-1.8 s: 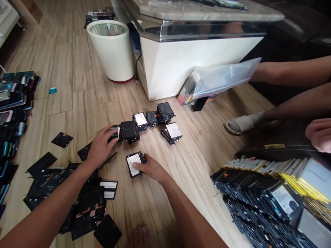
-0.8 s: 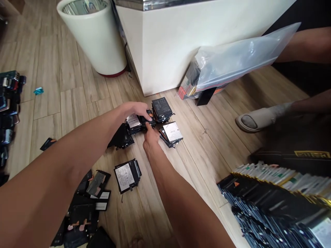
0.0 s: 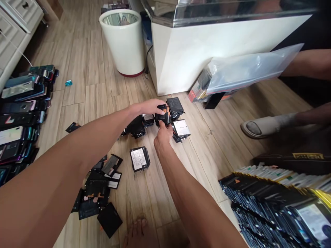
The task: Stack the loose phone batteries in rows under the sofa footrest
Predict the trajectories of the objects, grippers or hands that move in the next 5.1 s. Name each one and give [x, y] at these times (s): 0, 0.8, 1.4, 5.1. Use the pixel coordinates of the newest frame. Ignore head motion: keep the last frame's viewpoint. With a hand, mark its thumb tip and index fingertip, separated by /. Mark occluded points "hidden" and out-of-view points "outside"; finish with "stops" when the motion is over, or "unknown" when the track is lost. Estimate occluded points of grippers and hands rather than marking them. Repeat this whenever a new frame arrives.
battery stack with dark top and orange tab: [162, 116] [138, 154] [138, 159] outside
battery stack with gray-white label: [139, 158] [139, 158] [142, 168] outside
left hand: [163, 114]/[168, 110] [140, 143]/[142, 139] [121, 149]/[124, 146] outside
right hand: [161, 120]/[164, 117] [141, 156]/[140, 150] [143, 159]/[151, 153] outside

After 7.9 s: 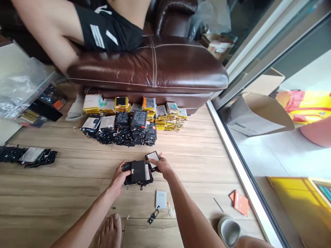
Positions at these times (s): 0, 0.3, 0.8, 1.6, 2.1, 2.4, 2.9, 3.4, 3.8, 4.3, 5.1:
thick battery stack with white label: [153, 161] [163, 157] [168, 159] [166, 136] [166, 142] [158, 160] [144, 173] [134, 177] [133, 180] [127, 180] [148, 188]
small black battery stack: [127, 172] [131, 169] stops
battery stack with plain black top: [140, 172] [145, 170] stops
left hand: [132, 169]/[128, 161] [136, 166]/[127, 155] [149, 185]/[154, 160] [156, 181]/[157, 165] [150, 140]/[158, 143] [153, 153]/[153, 144] [146, 185]/[138, 159] [126, 184]/[127, 165] [125, 185]/[126, 166] [124, 180]/[124, 167] [117, 183]/[122, 168]
right hand: [147, 159]/[150, 160] [159, 155]/[160, 158] [167, 156]/[167, 159] [170, 132]/[168, 135] [170, 137]/[166, 141] [166, 157]/[159, 159] [158, 176]/[153, 160] [127, 195]/[142, 158] [131, 188]/[144, 158] [129, 185]/[144, 162] [152, 192]/[148, 178]

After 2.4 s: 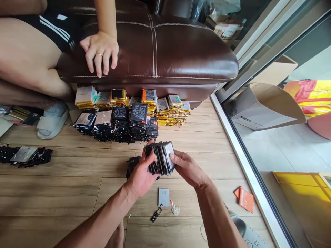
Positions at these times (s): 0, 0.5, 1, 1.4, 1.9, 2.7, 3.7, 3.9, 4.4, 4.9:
thick battery stack with white label: [160, 158] [146, 174] [136, 178] [135, 180] [128, 181] [152, 190] [128, 222] [134, 202] [125, 193] [124, 187]
left hand: [155, 151]/[154, 141] [148, 187]/[138, 157] [125, 188]/[126, 164] [124, 189]/[125, 166] [123, 182]/[123, 167] [115, 187]/[121, 168] [116, 217]/[135, 202] [118, 207]/[130, 189] [111, 184]/[128, 173] [101, 184]/[118, 174]
right hand: [170, 155]/[162, 157] [161, 177]/[155, 158] [126, 199]/[143, 156] [132, 190]/[145, 156] [129, 188]/[145, 160] [155, 197]/[150, 179] [141, 241]/[112, 226] [126, 230]/[118, 189] [120, 193]/[124, 179] [130, 182]/[128, 174]

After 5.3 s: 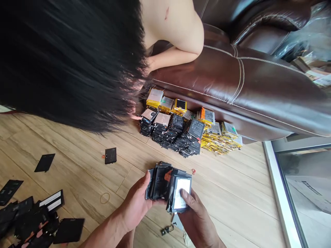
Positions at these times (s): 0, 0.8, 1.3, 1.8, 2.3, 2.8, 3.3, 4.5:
thick battery stack with white label: [172, 187] [171, 187] [171, 186] [173, 189] [177, 187] [185, 187] [179, 188] [181, 192]
left hand: [151, 170]/[163, 171] [151, 168]/[161, 171] [158, 175]/[160, 170] [159, 179]/[162, 172] [155, 175]/[161, 172] [151, 171]/[157, 168] [166, 181]/[164, 171] [166, 181]/[169, 168]
right hand: [183, 188]/[173, 176] [183, 189]/[174, 179] [185, 189]/[175, 178] [188, 189]/[177, 181] [196, 191]/[187, 186] [200, 188]/[193, 182] [194, 191]/[185, 183] [196, 198]/[185, 187]

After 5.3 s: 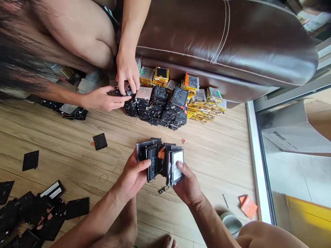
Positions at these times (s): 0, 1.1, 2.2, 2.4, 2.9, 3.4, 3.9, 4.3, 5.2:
thick battery stack with white label: [163, 162] [158, 162] [158, 168] [159, 165] [156, 169] [151, 169] [151, 174] [152, 174] [147, 180]
left hand: [153, 160]/[152, 143] [142, 150]/[146, 146] [149, 158]/[145, 152] [145, 153]/[142, 148] [146, 154]/[137, 149] [139, 156]/[135, 149] [147, 166]/[143, 155] [145, 166]/[144, 158] [142, 169]/[143, 162]
right hand: [177, 162]/[167, 157] [171, 162]/[165, 158] [169, 164]/[161, 161] [169, 162]/[161, 159] [166, 166]/[157, 161] [160, 166]/[152, 163] [162, 169]/[153, 163] [161, 169]/[152, 164] [152, 183]/[148, 166]

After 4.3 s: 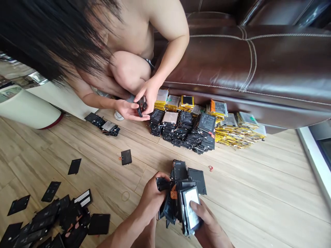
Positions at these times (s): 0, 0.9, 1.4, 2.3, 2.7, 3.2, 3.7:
thick battery stack with white label: [179, 203] [174, 210] [176, 191] [174, 193] [189, 195] [181, 201] [182, 191]
left hand: [171, 191]/[170, 182] [168, 195]/[169, 186] [151, 168]/[154, 163] [161, 177]/[162, 169] [149, 161]/[161, 164] [168, 181]/[177, 183] [178, 186]/[173, 172]
right hand: [191, 199]/[179, 190] [182, 214]/[174, 192] [188, 189]/[184, 187] [187, 191]/[177, 188] [202, 192]/[190, 186] [187, 197]/[179, 187] [194, 186]/[187, 183]

